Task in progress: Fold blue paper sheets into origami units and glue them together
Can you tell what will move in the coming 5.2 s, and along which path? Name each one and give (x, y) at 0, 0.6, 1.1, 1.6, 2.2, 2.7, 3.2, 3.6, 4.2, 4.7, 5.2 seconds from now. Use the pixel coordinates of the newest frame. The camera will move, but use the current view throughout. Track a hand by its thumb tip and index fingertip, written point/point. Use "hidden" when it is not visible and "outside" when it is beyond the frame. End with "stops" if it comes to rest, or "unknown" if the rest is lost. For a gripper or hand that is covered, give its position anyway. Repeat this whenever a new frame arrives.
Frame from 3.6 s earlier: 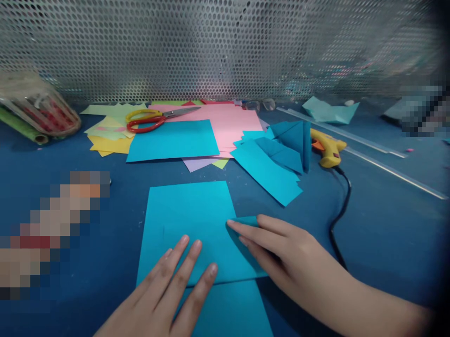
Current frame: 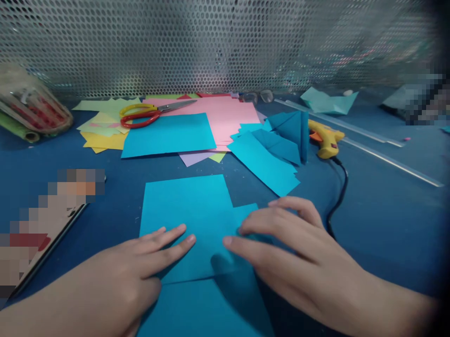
blue origami paper sheet: (211, 244) (210, 244) (210, 244) (211, 244) (210, 244) (209, 246) (207, 255) (213, 233) (204, 241) (195, 241) (202, 233)
right hand: (255, 242)/(223, 244) (226, 318)/(218, 281) (256, 267)/(284, 293) (251, 295)/(231, 280) (248, 288)/(256, 287) (229, 292)/(215, 207) (253, 243)/(226, 233) (277, 216)/(254, 233) (229, 264)/(216, 254) (179, 335)/(189, 279) (202, 253)/(214, 268)

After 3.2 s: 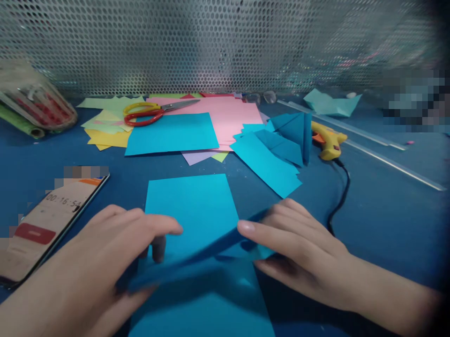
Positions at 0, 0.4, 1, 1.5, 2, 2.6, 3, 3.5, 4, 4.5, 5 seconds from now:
blue origami paper sheet: (211, 251) (217, 230) (207, 238) (198, 238) (205, 231) (210, 226) (214, 230) (212, 227) (212, 234) (210, 229) (208, 222)
left hand: (148, 259)/(169, 237) (180, 269)/(177, 222) (167, 233)/(182, 225) (160, 234)/(186, 225) (165, 232)/(186, 223) (173, 235)/(188, 229) (157, 250)/(189, 234) (164, 245)/(190, 233) (160, 261)/(196, 238) (165, 248)/(188, 222) (162, 238)/(182, 212)
right hand: (256, 241)/(230, 230) (280, 215)/(258, 230) (232, 260)/(219, 251) (183, 328)/(192, 275) (205, 250)/(216, 265) (212, 235)/(235, 258) (216, 232)/(220, 248) (215, 232)/(227, 252) (215, 233)/(224, 248) (214, 233)/(237, 253) (212, 230)/(241, 252)

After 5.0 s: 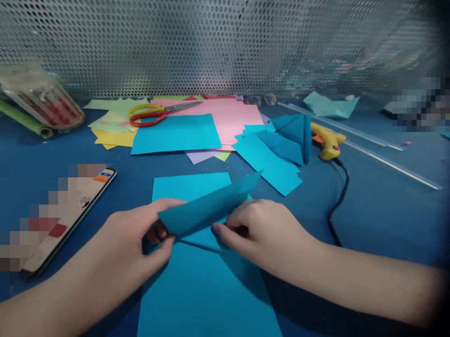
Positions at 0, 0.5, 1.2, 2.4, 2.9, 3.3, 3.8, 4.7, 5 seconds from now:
right hand: (216, 225)/(245, 244) (217, 225)/(244, 244) (221, 227)/(243, 246) (219, 228)/(246, 247) (221, 227)/(230, 243) (220, 227)/(244, 248) (219, 226)/(238, 245) (219, 226)/(236, 243) (216, 234)/(203, 244)

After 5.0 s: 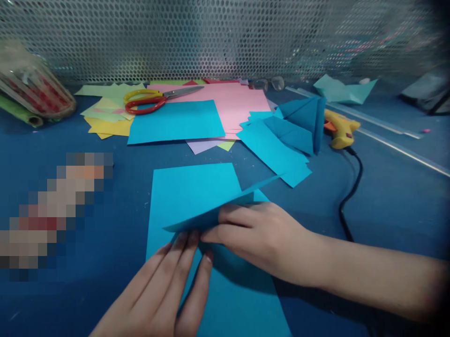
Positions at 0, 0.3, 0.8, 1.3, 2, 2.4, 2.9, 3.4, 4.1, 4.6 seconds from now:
blue origami paper sheet: (217, 215) (219, 212) (233, 268) (230, 254) (226, 265) (222, 266) stops
left hand: (179, 299)/(209, 259) (181, 300)/(212, 255) (182, 307)/(206, 263) (209, 299)/(188, 238) (187, 250)/(191, 224) (189, 249)/(196, 225) (188, 250)/(193, 227) (190, 251)/(194, 231) (192, 248)/(203, 223) (193, 247)/(206, 222)
right hand: (221, 229)/(207, 238) (217, 243)/(215, 248) (255, 231)/(222, 241) (239, 211)/(236, 206) (233, 208)/(220, 196) (227, 236)/(202, 224) (226, 251)/(201, 242) (223, 256)/(202, 243) (228, 248)/(208, 244) (227, 254)/(207, 245)

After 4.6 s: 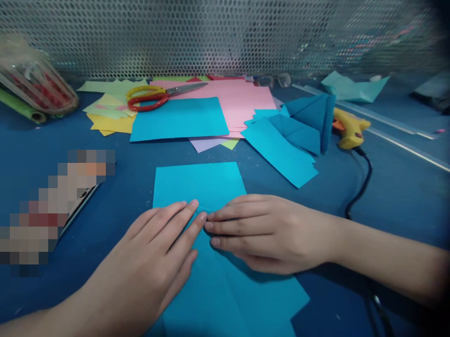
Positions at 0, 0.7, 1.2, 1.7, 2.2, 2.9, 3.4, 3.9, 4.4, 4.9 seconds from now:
left hand: (195, 248)/(209, 222) (194, 245)/(207, 223) (194, 249)/(207, 226) (206, 265)/(208, 224) (192, 257)/(203, 234) (197, 260)/(207, 221) (199, 259)/(210, 221) (200, 262)/(219, 227) (189, 262)/(218, 222) (191, 261)/(218, 221)
right hand: (231, 256)/(209, 246) (237, 255)/(213, 249) (244, 266)/(220, 268) (245, 258)/(229, 238) (240, 221)/(216, 206) (226, 218)/(212, 211) (243, 226)/(221, 218) stops

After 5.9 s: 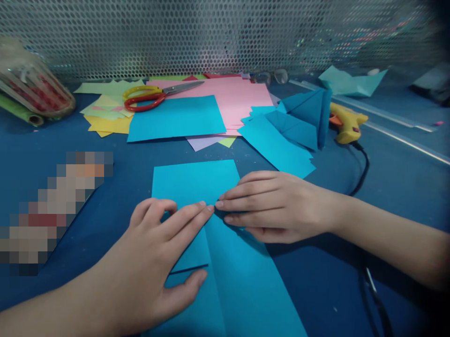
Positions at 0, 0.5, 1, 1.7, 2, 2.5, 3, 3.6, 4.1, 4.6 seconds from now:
left hand: (194, 257)/(214, 212) (193, 258)/(214, 210) (192, 259)/(216, 211) (194, 256)/(215, 211) (191, 254)/(214, 209) (196, 255)/(203, 211) (193, 251)/(201, 209) (193, 258)/(198, 209) (196, 262)/(206, 211) (194, 260)/(206, 213)
right hand: (241, 227)/(225, 224) (243, 227)/(224, 223) (248, 227)/(225, 221) (257, 231)/(278, 248) (236, 213)/(268, 222) (222, 224)/(245, 214) (232, 212)/(235, 226) (218, 255)/(224, 244) (220, 267)/(238, 259) (192, 276)/(218, 263)

